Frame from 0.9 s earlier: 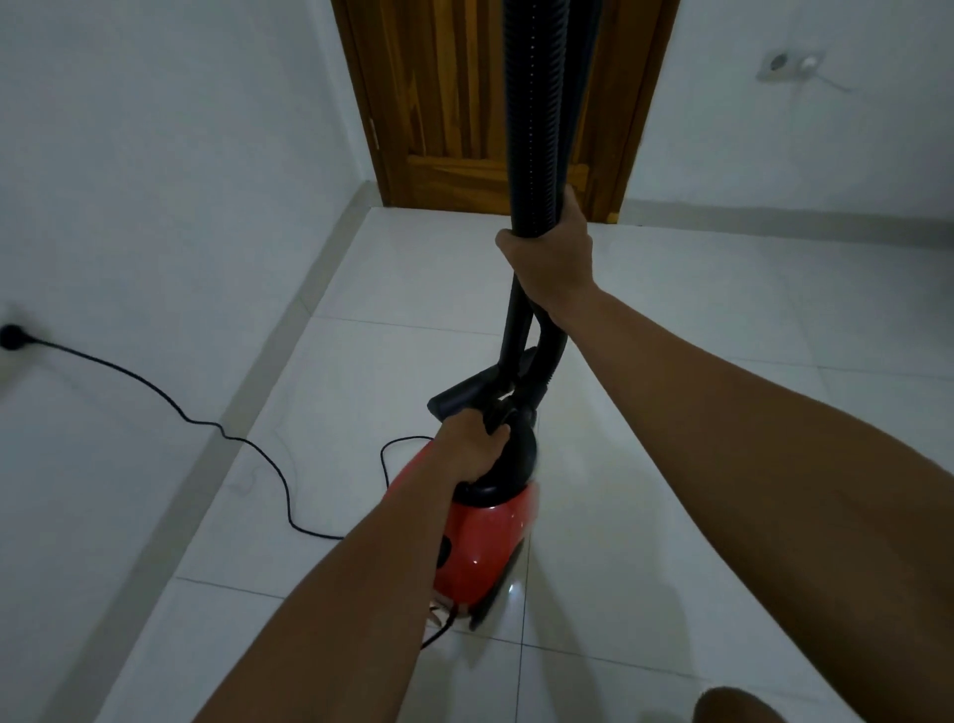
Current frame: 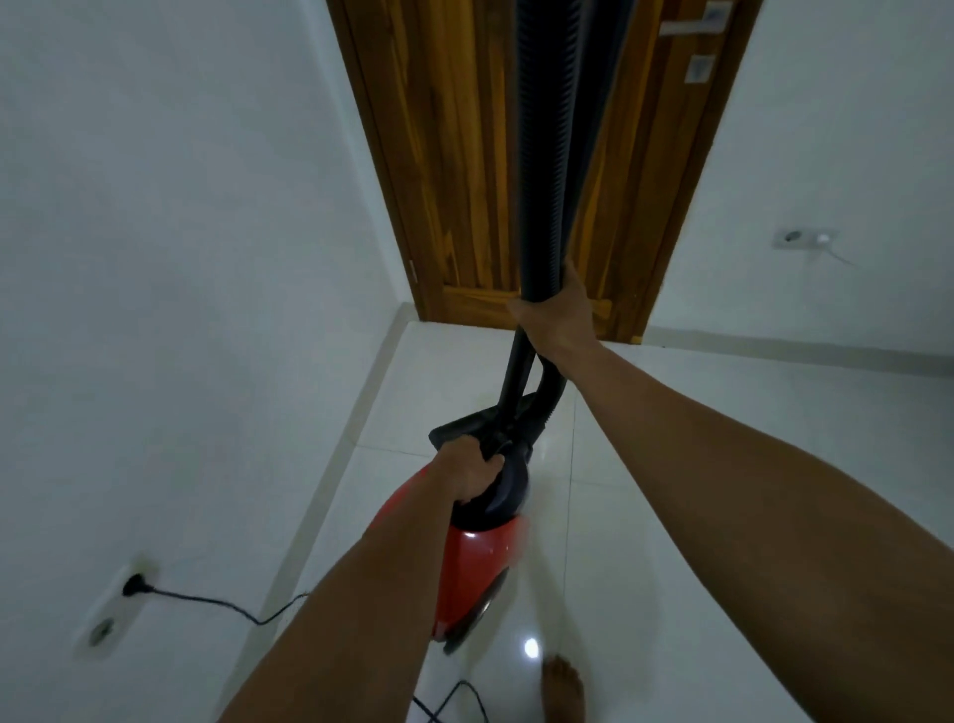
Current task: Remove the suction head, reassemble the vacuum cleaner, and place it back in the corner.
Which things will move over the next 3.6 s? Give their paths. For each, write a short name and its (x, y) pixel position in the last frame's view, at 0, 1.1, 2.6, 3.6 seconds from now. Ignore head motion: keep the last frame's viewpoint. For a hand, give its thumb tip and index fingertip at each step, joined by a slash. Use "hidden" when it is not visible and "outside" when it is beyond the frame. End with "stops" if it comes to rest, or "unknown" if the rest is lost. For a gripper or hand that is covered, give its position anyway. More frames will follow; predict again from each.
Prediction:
red vacuum cleaner with black hose and wand: (474, 522) (399, 299) (397, 330) (399, 335)
black power cord: (265, 620) (410, 380) hidden (397, 383)
left hand: (501, 457)/(483, 462) (413, 294)/(409, 303) (406, 330)/(398, 338) (407, 330)/(403, 337)
right hand: (508, 304)/(537, 264) (397, 200)/(404, 186) (381, 261)/(392, 251) (389, 280)/(401, 255)

